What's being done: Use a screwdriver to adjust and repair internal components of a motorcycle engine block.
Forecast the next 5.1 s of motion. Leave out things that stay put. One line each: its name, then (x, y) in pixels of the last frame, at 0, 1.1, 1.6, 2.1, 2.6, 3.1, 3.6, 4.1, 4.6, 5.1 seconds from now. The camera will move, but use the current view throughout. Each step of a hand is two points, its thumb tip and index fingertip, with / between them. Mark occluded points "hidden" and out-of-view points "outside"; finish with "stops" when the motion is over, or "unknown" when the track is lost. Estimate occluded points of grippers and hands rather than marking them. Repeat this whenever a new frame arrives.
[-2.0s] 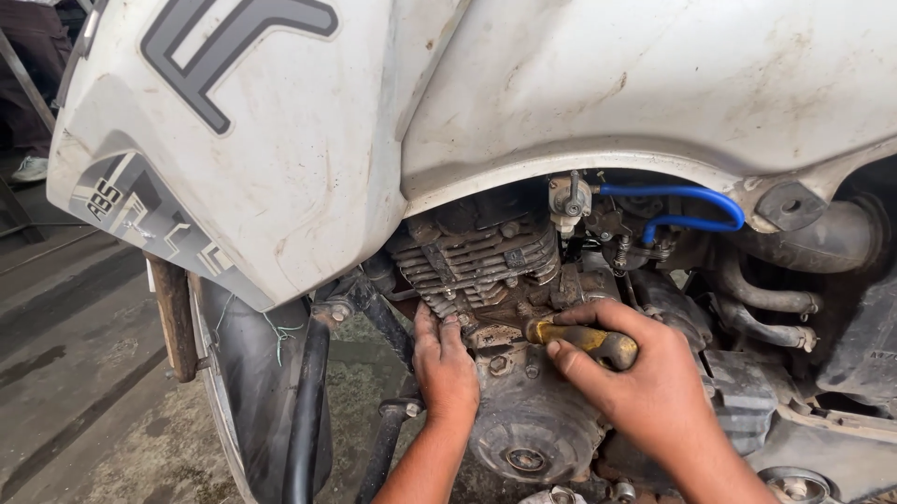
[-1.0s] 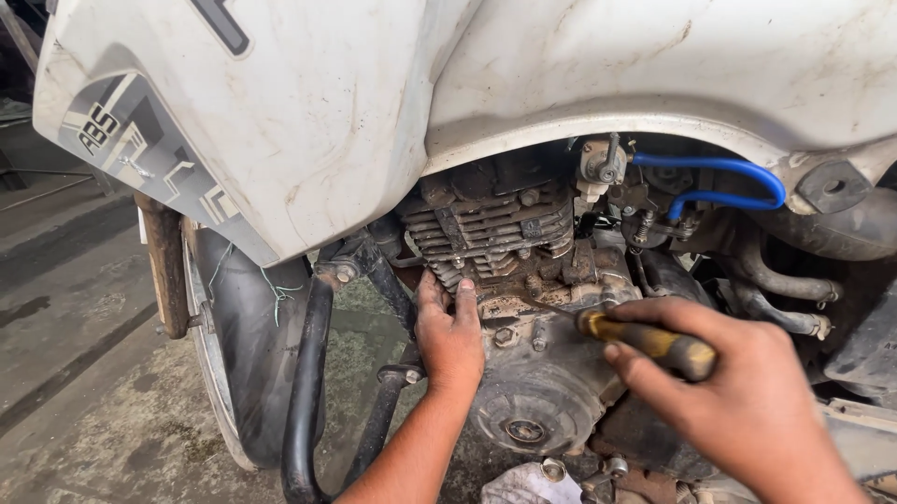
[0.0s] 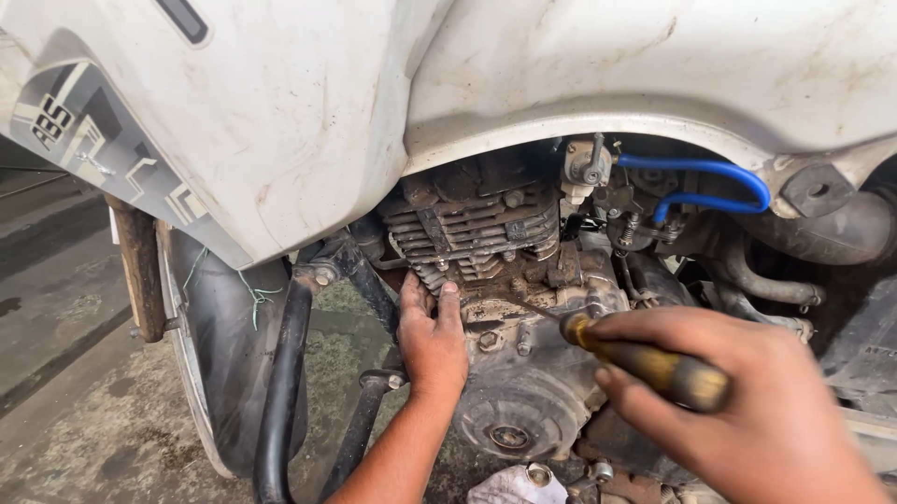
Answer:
yellow-handled screwdriver: (586, 332) (580, 317) (631, 296) (571, 299) (565, 281) (567, 281) (565, 278) (578, 278) (564, 275) (561, 279)
left hand: (450, 284)/(424, 261) (450, 286)/(426, 264) (475, 298)/(425, 262) (463, 301)/(419, 263) (457, 302)/(414, 263) (443, 305)/(412, 269) (449, 306)/(443, 284) (457, 306)/(449, 288) stops
right hand: (592, 382)/(586, 324) (615, 331)/(607, 307) (687, 291)/(674, 280) (612, 306)/(611, 291) (615, 268)/(602, 264) (621, 255)/(604, 257) (594, 258)/(583, 260) (594, 268)/(584, 269) (595, 248)/(582, 266) (602, 241)/(590, 258)

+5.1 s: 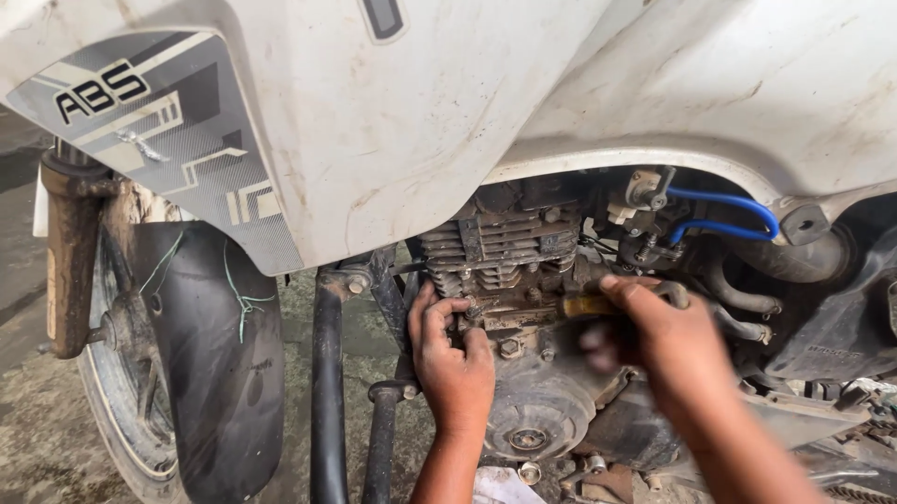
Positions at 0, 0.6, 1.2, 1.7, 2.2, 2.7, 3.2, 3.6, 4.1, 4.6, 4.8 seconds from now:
yellow-handled screwdriver: (579, 305) (561, 307) (561, 317) (652, 305) (627, 345) (583, 363) (569, 377) (584, 373) (559, 380) (569, 374) (574, 363)
left hand: (467, 330)/(458, 307) (465, 331)/(450, 301) (474, 324)/(454, 299) (479, 314)/(461, 300) (473, 331)/(464, 299) (476, 335)/(467, 302) (476, 339)/(473, 308) (478, 334)/(487, 327) (507, 318)/(487, 314) (486, 301)/(450, 291) (472, 284)/(430, 287)
right hand: (622, 274)/(605, 287) (600, 327)/(590, 303) (612, 319)/(597, 302) (694, 299)/(667, 297) (662, 365)/(656, 341) (621, 430)/(576, 374) (598, 465)/(557, 405) (544, 460)/(571, 383) (554, 447)/(558, 398) (565, 449)/(559, 384) (568, 433)/(571, 382)

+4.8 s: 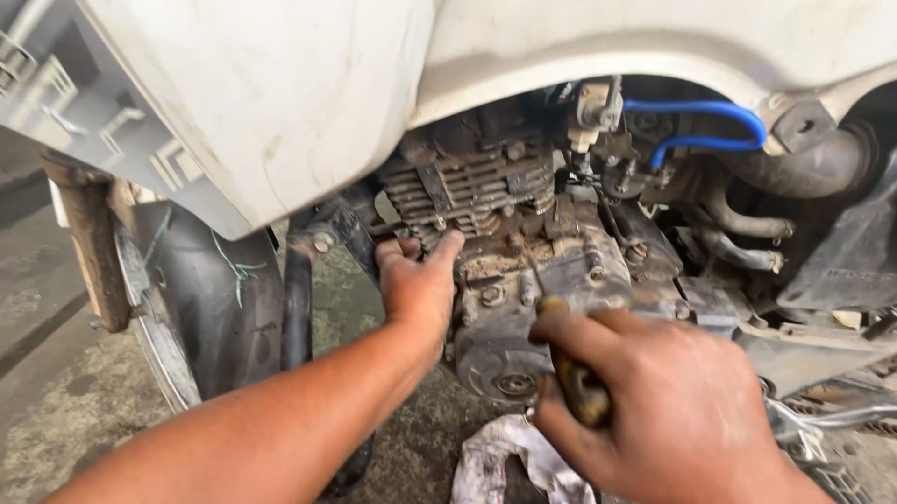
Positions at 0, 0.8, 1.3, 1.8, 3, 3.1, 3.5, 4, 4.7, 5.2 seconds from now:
yellow-handled screwdriver: (552, 309) (556, 344) (556, 327) (579, 305) (607, 280) (608, 291) (610, 280) (605, 300) (606, 232) (590, 234)
left hand: (455, 237)/(416, 246) (430, 234)/(398, 245) (465, 228)/(423, 220) (481, 233)/(405, 227) (480, 234)/(410, 228) (480, 234)/(410, 229) (479, 234)/(404, 224) (480, 235)/(403, 228) (484, 234)/(396, 219) (480, 229)/(396, 221)
right hand: (546, 380)/(551, 329) (575, 430)/(547, 376) (562, 424)/(555, 327) (567, 401)/(574, 317) (596, 379)/(605, 292) (598, 377)/(611, 297) (616, 372)/(622, 278) (601, 384)/(611, 294) (613, 291)/(610, 229) (593, 233)/(582, 214)

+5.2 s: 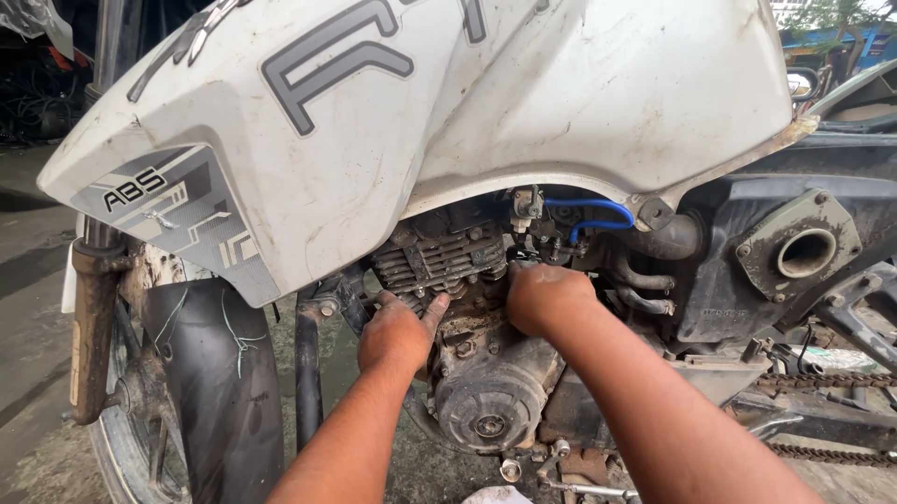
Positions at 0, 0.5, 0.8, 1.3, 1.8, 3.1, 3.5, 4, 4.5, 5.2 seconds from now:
yellow-handled screwdriver: (524, 292) (514, 293) (507, 294) (468, 296) (482, 295) (476, 294) (480, 283) (481, 283) (471, 280) (521, 280)
left hand: (447, 299)/(378, 300) (443, 297)/(378, 298) (442, 296)/(375, 296) (442, 297)/(375, 298) (442, 298)/(376, 299) (435, 294)/(372, 298) (432, 303)/(390, 328) (437, 290)/(371, 293) (434, 285)/(363, 277) (432, 281)/(365, 279)
right hand: (528, 295)/(519, 284) (525, 294)/(518, 288) (532, 342)/(515, 295) (522, 320)/(472, 295) (523, 310)/(480, 304) (521, 312)/(469, 294) (533, 298)/(478, 286) (529, 296)/(477, 290) (529, 288)/(474, 283) (551, 296)/(524, 288)

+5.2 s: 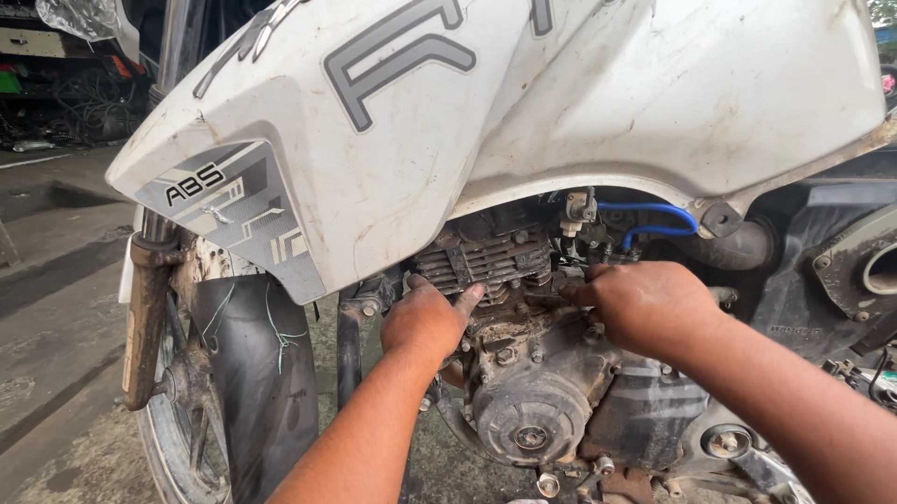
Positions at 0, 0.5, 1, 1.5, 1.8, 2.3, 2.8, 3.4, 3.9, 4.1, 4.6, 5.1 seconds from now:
yellow-handled screwdriver: (575, 293) (573, 289) (575, 298) (587, 313) (585, 317) (573, 317) (578, 310) (570, 336) (569, 315) (586, 315) (591, 310) (597, 305)
right hand: (609, 311)/(578, 301) (618, 315)/(586, 301) (619, 314)/(580, 299) (632, 334)/(601, 328) (625, 341)/(611, 334) (608, 339)/(596, 339) (593, 339)/(573, 308) (632, 356)/(563, 336) (612, 336)/(588, 330) (607, 337)/(582, 334) (623, 344)/(579, 309) (618, 323)/(591, 308)

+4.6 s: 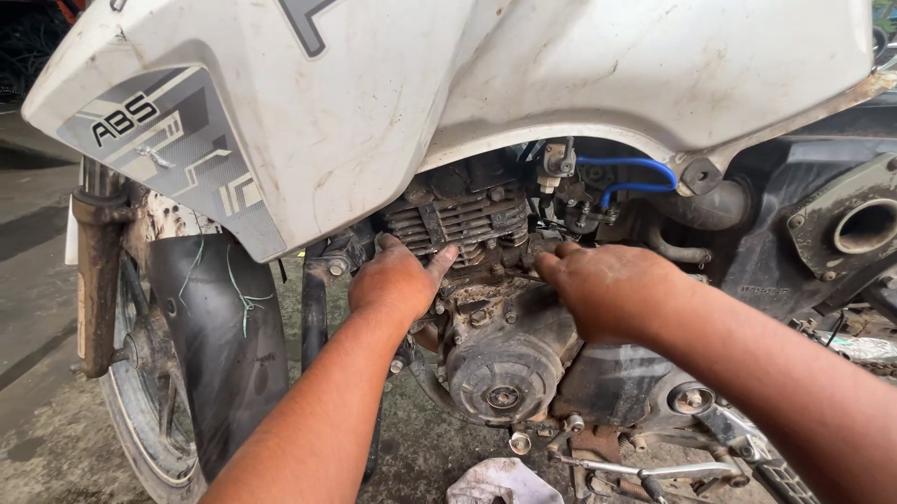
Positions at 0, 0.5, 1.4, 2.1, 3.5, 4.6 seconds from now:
yellow-handled screwdriver: (565, 266) (571, 260) (559, 274) (534, 295) (537, 305) (524, 313)
left hand: (455, 251)/(376, 236) (455, 246)/(380, 237) (451, 247)/(374, 235) (450, 248)/(374, 236) (451, 254)/(374, 244) (452, 265)/(371, 254)
right hand: (595, 301)/(553, 266) (592, 279)/(565, 264) (584, 301)/(554, 269) (549, 320)/(523, 301) (550, 322)/(531, 307) (544, 340)/(541, 320)

